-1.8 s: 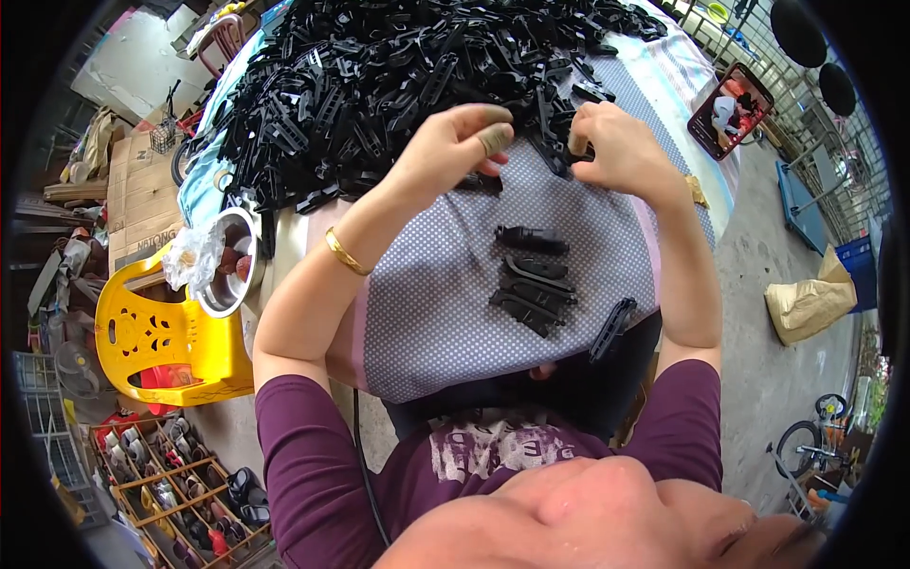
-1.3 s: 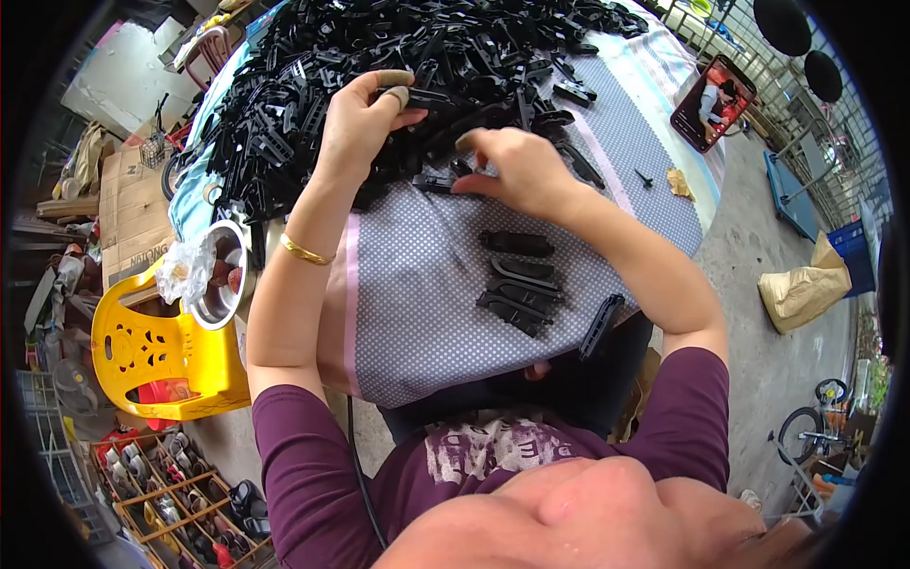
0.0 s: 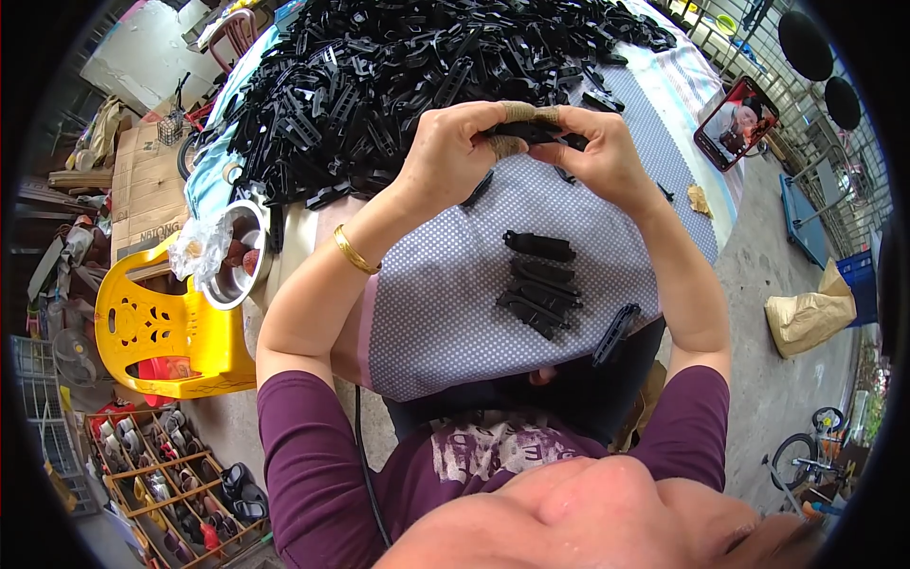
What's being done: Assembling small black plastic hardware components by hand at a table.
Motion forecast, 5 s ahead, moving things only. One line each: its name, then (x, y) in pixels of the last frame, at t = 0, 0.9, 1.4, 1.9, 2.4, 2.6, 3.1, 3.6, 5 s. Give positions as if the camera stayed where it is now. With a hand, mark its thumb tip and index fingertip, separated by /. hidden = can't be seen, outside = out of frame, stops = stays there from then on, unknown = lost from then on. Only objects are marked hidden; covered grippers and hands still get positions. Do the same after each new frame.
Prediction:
black plastic clip: (520, 132) (534, 264) stops
black plastic clip: hidden (539, 174) (510, 125) (504, 121) (515, 123) (519, 122) (525, 129) (544, 203) (533, 232)
left hand: (521, 144)/(524, 104) (463, 147)/(472, 130) (483, 145)/(478, 101) (495, 145)/(497, 103) (518, 130)/(518, 119) (517, 128)/(519, 117) (523, 142)/(526, 123) (539, 193)/(542, 173) (505, 119)/(523, 135)
right hand: (531, 158)/(526, 123) (552, 180)/(544, 164) (528, 146)/(527, 126) (525, 138)/(520, 113) (532, 142)/(527, 121) (530, 141)/(527, 114) (526, 155)/(518, 115) (544, 184)/(544, 165) (525, 159)/(527, 134)

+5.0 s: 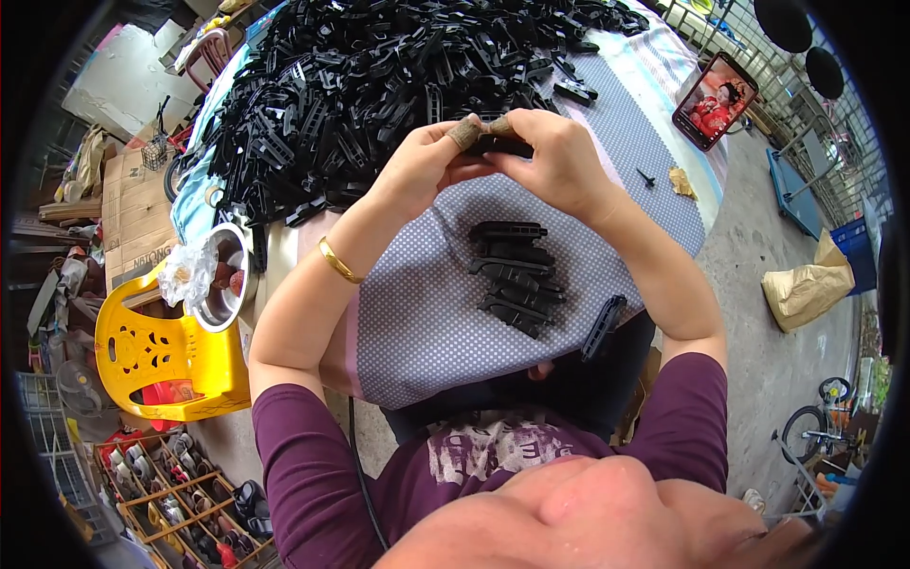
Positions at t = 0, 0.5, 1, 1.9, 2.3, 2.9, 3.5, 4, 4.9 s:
black slotted plastic clip: (495, 144) (490, 143) (487, 130) (488, 132) (505, 259) stops
black plastic clip: hidden hidden hidden hidden hidden (472, 113) (491, 123) (498, 126) (524, 221)
left hand: (472, 120)/(493, 133) (485, 139)/(488, 119) (484, 134)/(484, 100) (468, 118)/(493, 123) (485, 164)/(493, 149) (474, 137)/(455, 95) (480, 139)/(483, 114) (483, 137)/(486, 106) (518, 208)/(520, 183)
right hand: (496, 158)/(496, 133) (489, 157)/(488, 121) (497, 149)/(499, 122) (507, 116)/(497, 119) (485, 175)/(482, 152) (512, 145)/(501, 113) (505, 133)/(494, 112) (496, 148)/(488, 109) (563, 169)/(571, 144)

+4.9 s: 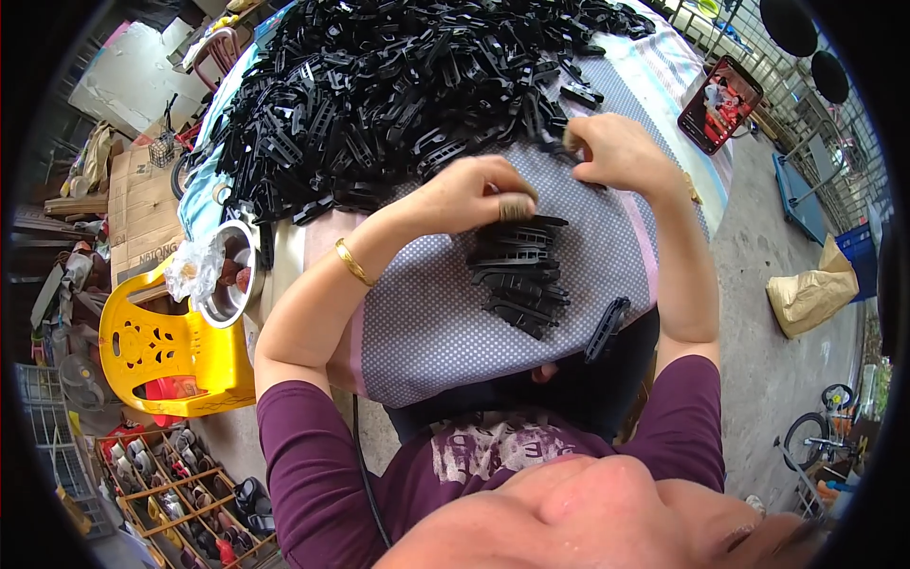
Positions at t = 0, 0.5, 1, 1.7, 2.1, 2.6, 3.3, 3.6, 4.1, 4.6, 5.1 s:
black plastic clip: hidden (502, 151) (498, 140) (500, 131) (509, 210) stops
black plastic clip: hidden hidden hidden hidden hidden (544, 120) (504, 120) (515, 121) (494, 115) (511, 121) (537, 214)
left hand: (525, 210)/(527, 186) (489, 139)/(494, 131) (480, 125)/(496, 129) (491, 141)/(495, 115) (510, 196)/(509, 183) (522, 136)/(523, 113) (486, 109)/(500, 120) (503, 123)/(507, 124) (505, 136)/(503, 104) (503, 142)/(512, 106) (534, 206)/(540, 185)
right hand: (570, 172)/(578, 148) (566, 126)/(556, 96) (511, 148)/(502, 125) (520, 137)/(512, 113) (583, 92)/(580, 75) (575, 101)/(585, 97) (537, 104)/(529, 89) (522, 135)/(515, 120) (521, 133)/(516, 108) (529, 143)/(527, 116) (589, 97)/(588, 79)

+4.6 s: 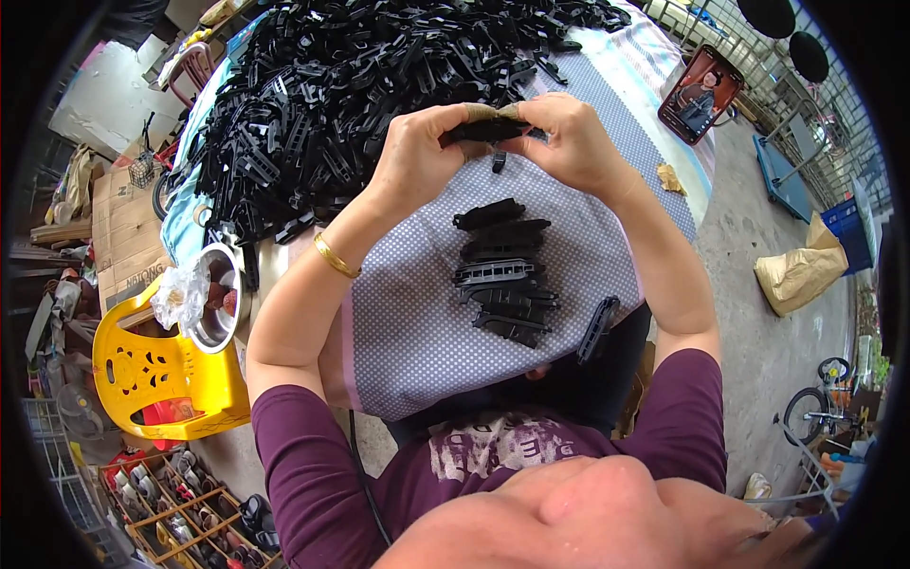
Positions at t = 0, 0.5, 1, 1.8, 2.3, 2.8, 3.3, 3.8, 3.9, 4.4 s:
black plastic clip: (486, 131) (518, 225) (527, 229) stops
black plastic clip: hidden hidden hidden (480, 105) (493, 107) (488, 108) (520, 150) (533, 215) stops
left hand: (480, 147)/(487, 109) (515, 210)/(520, 188) (488, 150)/(480, 132) (436, 104)/(457, 99) (484, 120)/(488, 115) (476, 128)/(475, 105) (504, 162)/(500, 144) (493, 150)/(492, 129) (480, 130)/(472, 101) (459, 117)/(461, 114)
right hand: (506, 146)/(503, 118) (565, 93)/(563, 74) (539, 111)/(523, 80) (505, 112)/(516, 96) (500, 110)/(518, 111) (505, 114)/(519, 80) (536, 89)/(530, 86) (535, 117)/(542, 106) (532, 118)/(535, 104) (566, 111)/(557, 96)

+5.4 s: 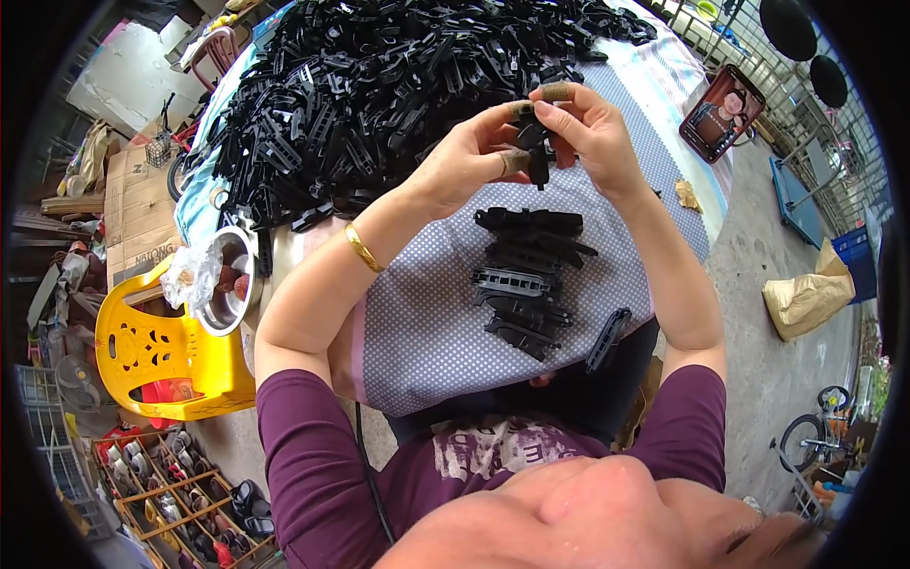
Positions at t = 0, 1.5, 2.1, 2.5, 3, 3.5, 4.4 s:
black plastic clip: (532, 139) (542, 172) (562, 213) stops
black plastic clip: hidden (560, 153) (560, 153) (553, 136) (521, 117) (513, 128) (508, 118)
left hand: (521, 150)/(530, 107) (531, 174)/(525, 159) (522, 178)/(530, 160) (505, 111)/(517, 92) (490, 98)/(485, 97) (489, 103)/(494, 106) (510, 122)/(507, 94)
right hand: (533, 113)/(531, 106) (578, 85)/(570, 73) (609, 97)/(615, 76) (548, 152)/(546, 132) (519, 129)/(517, 105) (522, 145)/(522, 125) (521, 142)/(509, 126)

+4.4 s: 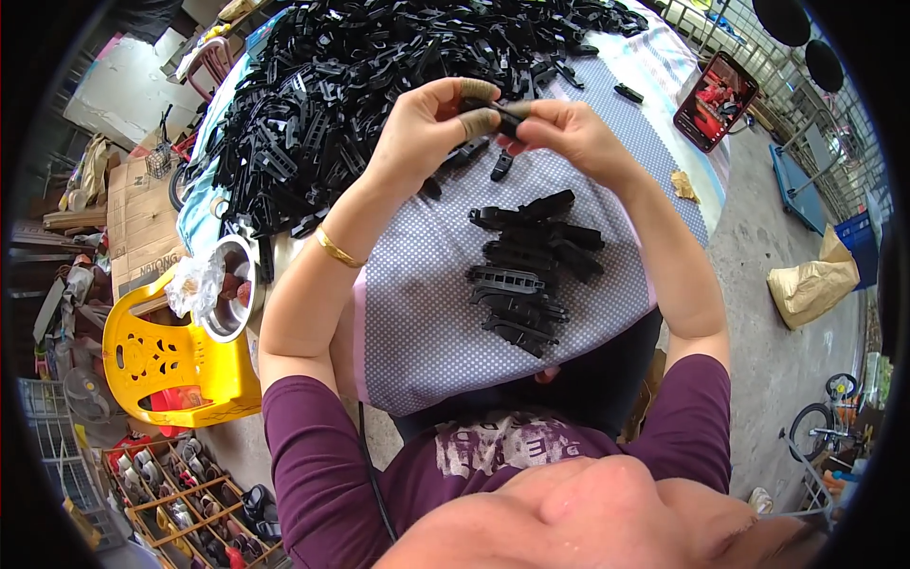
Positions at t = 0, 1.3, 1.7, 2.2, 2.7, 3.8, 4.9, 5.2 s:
black plastic clip: (496, 117) (503, 235) stops
black plastic clip: (502, 165) (494, 135) (497, 139) (500, 137) (534, 238) (547, 239) stops
black plastic clip: hidden hidden hidden hidden hidden (490, 123) (520, 195) (509, 200)
left hand: (498, 121)/(495, 93) (481, 146)/(491, 143) (488, 148)/(501, 137) (498, 157)/(497, 131) (524, 261)/(540, 226) (492, 141)/(486, 129) (517, 212)/(525, 190) (481, 138)/(490, 117)
right hand: (511, 139)/(499, 124) (511, 139)/(500, 120) (513, 147)/(492, 118) (515, 159)/(504, 119) (493, 153)/(471, 130) (505, 145)/(504, 131) (551, 90)/(538, 82) (521, 103)/(509, 78)

